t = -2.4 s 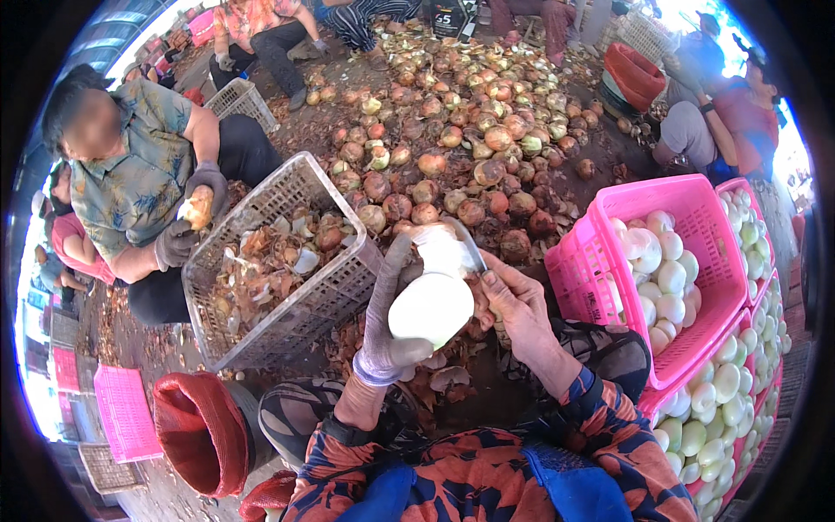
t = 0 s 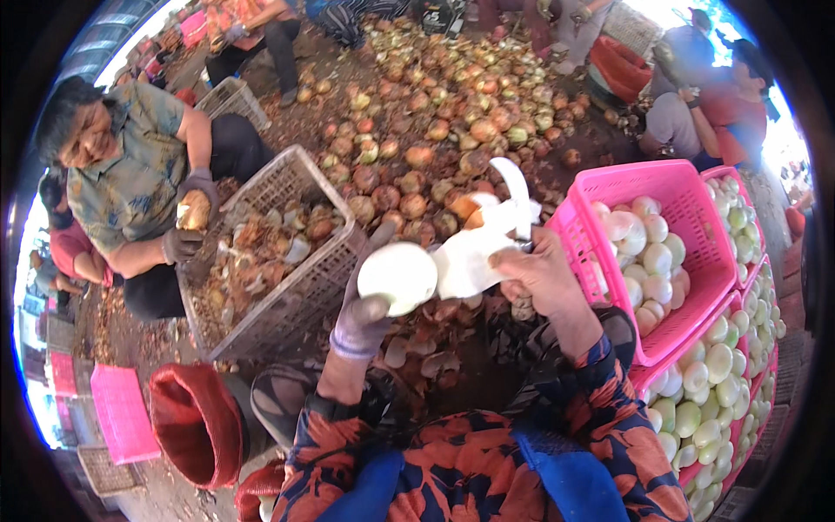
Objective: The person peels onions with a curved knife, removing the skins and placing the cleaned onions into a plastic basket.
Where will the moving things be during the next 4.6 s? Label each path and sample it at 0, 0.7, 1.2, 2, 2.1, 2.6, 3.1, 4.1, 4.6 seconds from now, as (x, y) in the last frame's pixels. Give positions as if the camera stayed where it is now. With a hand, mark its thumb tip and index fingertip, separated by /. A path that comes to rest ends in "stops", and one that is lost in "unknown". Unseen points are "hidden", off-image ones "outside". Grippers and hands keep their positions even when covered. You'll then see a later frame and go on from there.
curved knife: (524, 245) (475, 252) (455, 276) (419, 296) (424, 282) (490, 226) (606, 210) (611, 221) (597, 240)
pale white onion: (397, 278) (268, 302) (229, 498) hidden hidden hidden hidden hidden hidden
left hand: (385, 313)/(399, 243) (238, 319)/(253, 265) (258, 504)/(223, 492) (312, 516)/(285, 494) (301, 499)/(276, 474) (424, 381)/(414, 302) (489, 323)/(499, 261) (521, 275)/(519, 269) (498, 301)/(490, 283)
right hand: (496, 268)/(488, 259) (473, 274)/(480, 258) (468, 307)/(462, 288) (426, 315)/(431, 293) (429, 306)/(432, 285) (474, 253)/(463, 238) (571, 216)/(558, 207) (593, 193)/(589, 191) (531, 253)/(528, 256)

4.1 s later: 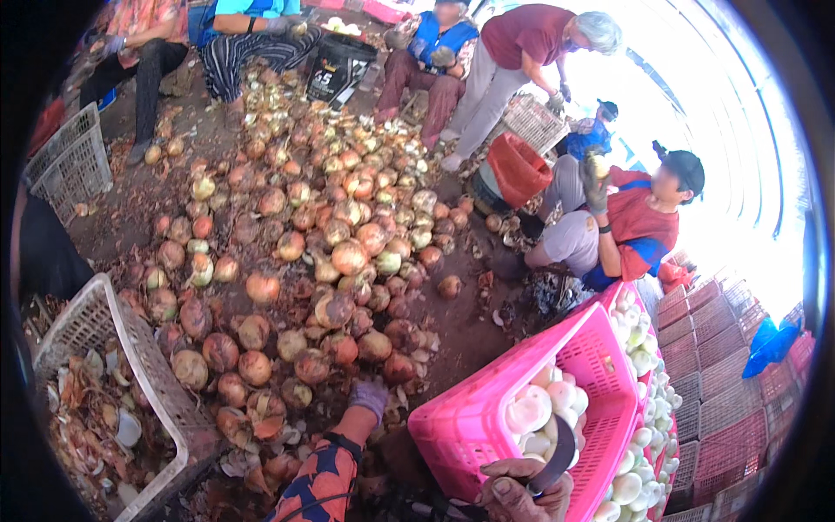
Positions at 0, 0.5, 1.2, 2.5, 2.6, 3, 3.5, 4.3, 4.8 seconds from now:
curved knife: (551, 470) (515, 459) (478, 478) outside outside outside outside (346, 516) outside
large onion with roots: hidden (349, 423) (403, 507) outside outside outside outside (217, 511) outside
left hand: (384, 412)/(382, 402) (361, 443)/(349, 417) outside/(356, 473) outside/(151, 468) outside/(162, 481) outside outside/(193, 516) outside/(182, 476) outside
right hand: (531, 433)/(520, 418) (432, 483)/(423, 473) (470, 497)/(430, 480) outside outside outside outside outside outside

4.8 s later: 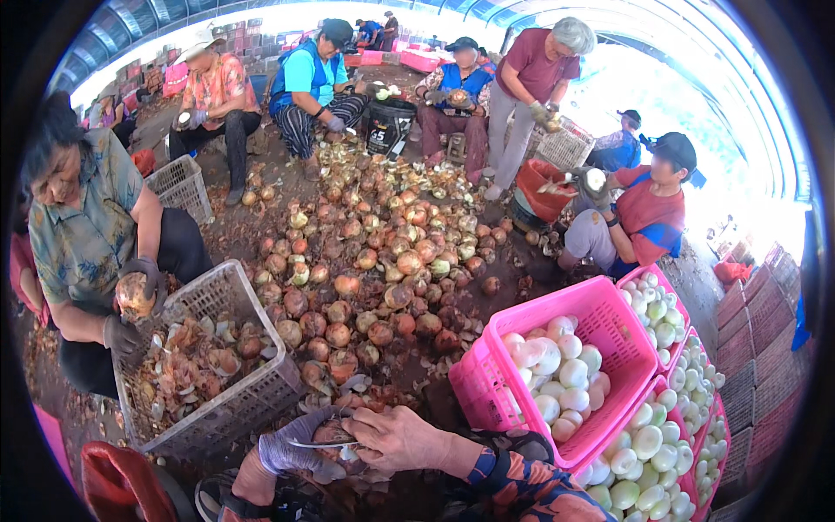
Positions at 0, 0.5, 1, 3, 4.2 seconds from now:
curved knife: (333, 445) (393, 372) (465, 323) (354, 411) (307, 456)
large onion with roots: (335, 437) (333, 412) (303, 436) (248, 384) (310, 431)
left hand: (342, 488)/(357, 429) (334, 449)/(331, 390) (287, 476)/(307, 389) (249, 405)/(264, 363) (317, 489)/(323, 426)
right hand: (363, 456)/(348, 436) (365, 409)/(367, 410) (438, 347)/(434, 345) (365, 435)/(357, 411) (341, 471)/(320, 426)

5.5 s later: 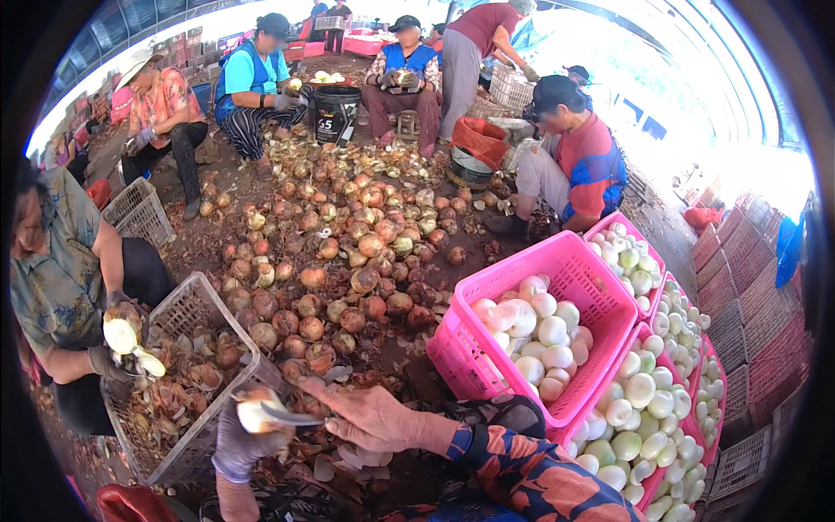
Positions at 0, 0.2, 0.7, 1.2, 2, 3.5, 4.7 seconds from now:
curved knife: (300, 419) (299, 438) (277, 413) (301, 412) (353, 341) (341, 351) (339, 355)
large onion with roots: (258, 410) (290, 416) (292, 423) (305, 433) (315, 423) (311, 421) (306, 426)
left hand: (242, 424)/(263, 409) (311, 467)/(293, 416) (317, 465)/(301, 420) (321, 469)/(313, 408) (337, 464)/(310, 387) (330, 473)/(287, 377) (338, 462)/(269, 364)
right hand: (330, 440)/(310, 391) (332, 454)/(303, 410) (335, 441)/(304, 415) (343, 429)/(316, 410) (371, 363)/(358, 343) (358, 379)/(348, 346) (357, 383)/(343, 357)

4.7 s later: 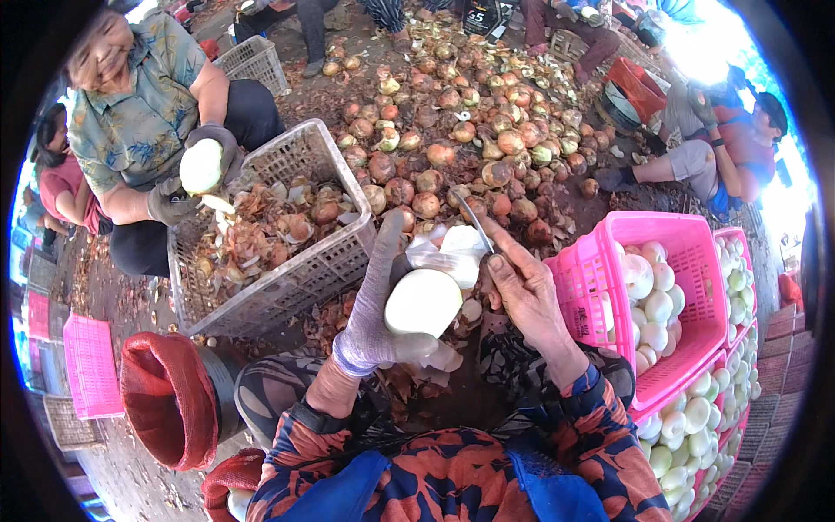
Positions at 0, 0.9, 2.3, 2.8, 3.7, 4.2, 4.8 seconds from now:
curved knife: (481, 235) (506, 246) (654, 238) (714, 254) (537, 204) (546, 215) (695, 268)
large onion with roots: (423, 304) (442, 302) (402, 267) (398, 279) (200, 485) hidden hidden
left hand: (447, 359)/(398, 221) (449, 313)/(433, 262) (349, 276)/(397, 242) (421, 283)/(385, 242) (205, 478)/(159, 465) (161, 440)/(110, 399) (468, 206)/(461, 192)
right hand: (492, 273)/(483, 239) (474, 283)/(474, 279) (604, 240)/(601, 229) (681, 249)/(674, 222) (502, 243)/(494, 237) (485, 268)/(476, 258) (657, 268)/(644, 265)

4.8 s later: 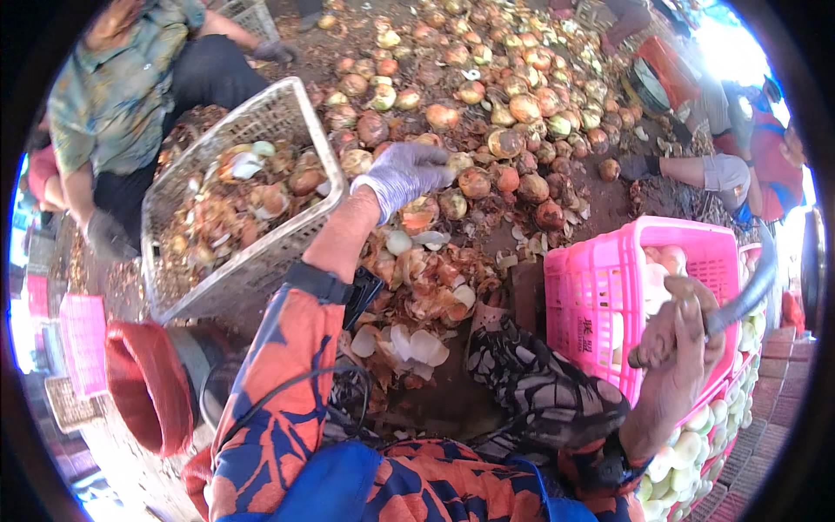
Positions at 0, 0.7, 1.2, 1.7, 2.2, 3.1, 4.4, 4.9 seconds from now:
curved knife: (737, 307) (703, 327) (595, 229) (534, 176) (474, 172) (449, 218) (432, 266) (423, 262)
brown-skinned onion: (419, 214) (431, 242) (445, 194) (442, 234) (263, 198) (328, 212) (326, 227) (362, 219)
left hand: (456, 174)/(451, 156) (429, 264)/(438, 227) (399, 174)/(448, 184) (391, 331)/(400, 180) (241, 263)/(300, 179) (331, 289)/(321, 197) (393, 330)/(319, 179) (396, 293)/(339, 195)
right hand: (693, 297)/(675, 285) (633, 319)/(643, 306) (557, 264)/(557, 246) (486, 251)/(474, 193) (463, 224)/(455, 211) (469, 266)/(436, 264) (443, 319)/(417, 336) (433, 293)/(407, 317)

